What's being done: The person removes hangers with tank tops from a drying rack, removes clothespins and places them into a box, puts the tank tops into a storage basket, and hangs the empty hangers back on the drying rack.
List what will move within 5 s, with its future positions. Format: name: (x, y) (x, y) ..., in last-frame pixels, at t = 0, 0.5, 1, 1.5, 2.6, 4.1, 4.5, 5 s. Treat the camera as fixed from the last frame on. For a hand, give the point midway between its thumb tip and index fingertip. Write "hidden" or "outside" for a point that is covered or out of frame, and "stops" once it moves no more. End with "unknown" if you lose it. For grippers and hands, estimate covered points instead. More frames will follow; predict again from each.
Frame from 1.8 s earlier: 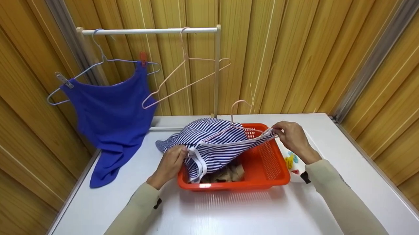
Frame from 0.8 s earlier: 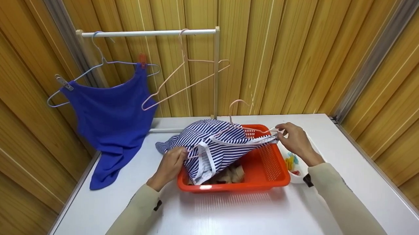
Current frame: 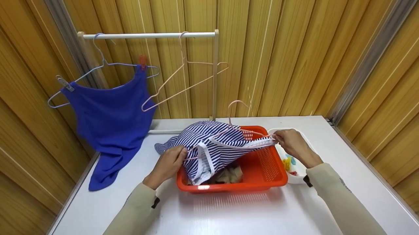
pink wire hanger: (229, 131) (231, 133) (233, 134) (233, 136) (229, 135) (175, 108) (167, 100) (169, 83)
left hand: (189, 155) (208, 148) (199, 147) (176, 151) (184, 145) (136, 134) (126, 126) (134, 111)
right hand: (277, 139) (277, 144) (279, 144) (281, 144) (275, 144) (272, 149) stops

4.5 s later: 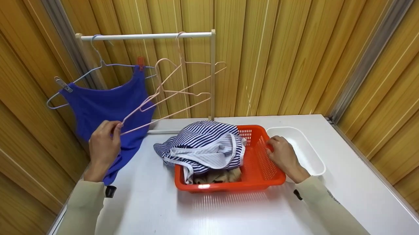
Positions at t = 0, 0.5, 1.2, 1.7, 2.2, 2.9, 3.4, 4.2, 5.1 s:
pink wire hanger: (164, 101) (166, 84) (184, 68) (185, 71) stops
left hand: (124, 127) (132, 112) (153, 95) (159, 97) (167, 107) (183, 148) (183, 148) (201, 139) (182, 158)

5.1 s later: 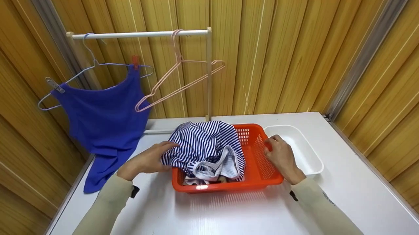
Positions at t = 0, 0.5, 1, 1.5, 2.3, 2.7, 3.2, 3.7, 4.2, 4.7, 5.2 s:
blue and white striped tank top: (205, 149) (204, 148) (211, 149) (208, 149) (208, 150) (210, 151) (209, 150) (211, 148) (216, 152) (216, 153) (214, 154)
left hand: (178, 159) (166, 155) (190, 138) (207, 173) (186, 133) (184, 139) (180, 133) (198, 127) (215, 165) (213, 176) (194, 150)

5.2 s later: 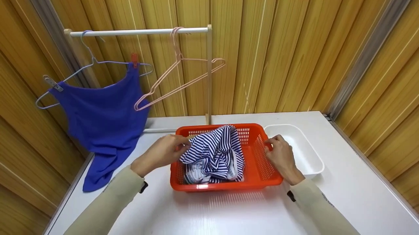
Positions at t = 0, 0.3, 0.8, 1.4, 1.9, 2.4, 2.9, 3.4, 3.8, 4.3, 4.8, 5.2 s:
solid blue tank top: (105, 123) (105, 123) (105, 123) (105, 123) (105, 123) (105, 123) (108, 123) (109, 122) (111, 121) (110, 117) (112, 123) (115, 130)
light blue wire hanger: (96, 67) (96, 67) (96, 67) (96, 67) (96, 67) (96, 68) (99, 68) (102, 68) (103, 64) (98, 58) (98, 66) (104, 77)
red clothespin: (135, 60) (135, 60) (135, 60) (135, 60) (135, 60) (135, 60) (134, 60) (136, 60) (139, 57) (135, 48) (137, 54) (141, 64)
gray clothespin: (54, 84) (54, 84) (54, 84) (54, 84) (54, 84) (54, 84) (59, 87) (61, 86) (62, 82) (56, 80) (56, 92) (63, 105)
left hand: (193, 150) (170, 134) (114, 113) (69, 97) (56, 95) (59, 96) (70, 98) (74, 102) (73, 99) (70, 96) (69, 106) (77, 119)

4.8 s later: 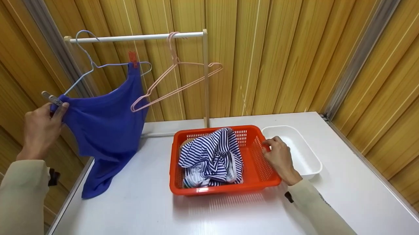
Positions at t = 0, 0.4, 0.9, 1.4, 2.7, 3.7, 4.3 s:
solid blue tank top: (109, 129) (112, 136) (118, 144) (124, 150) (133, 149) (141, 152) (148, 146)
light blue wire hanger: (95, 72) (101, 83) (111, 100) (122, 112) (141, 122) (146, 125) (152, 117)
red clothespin: (134, 59) (138, 70) (145, 86) (153, 98) (172, 106) (179, 109) (188, 99)
gray clothespin: (52, 99) (60, 112) (73, 126) (85, 137) (102, 150) (107, 153) (110, 147)
left hand: (66, 113) (74, 126) (85, 140) (95, 151) (113, 161) (117, 166) (121, 160)

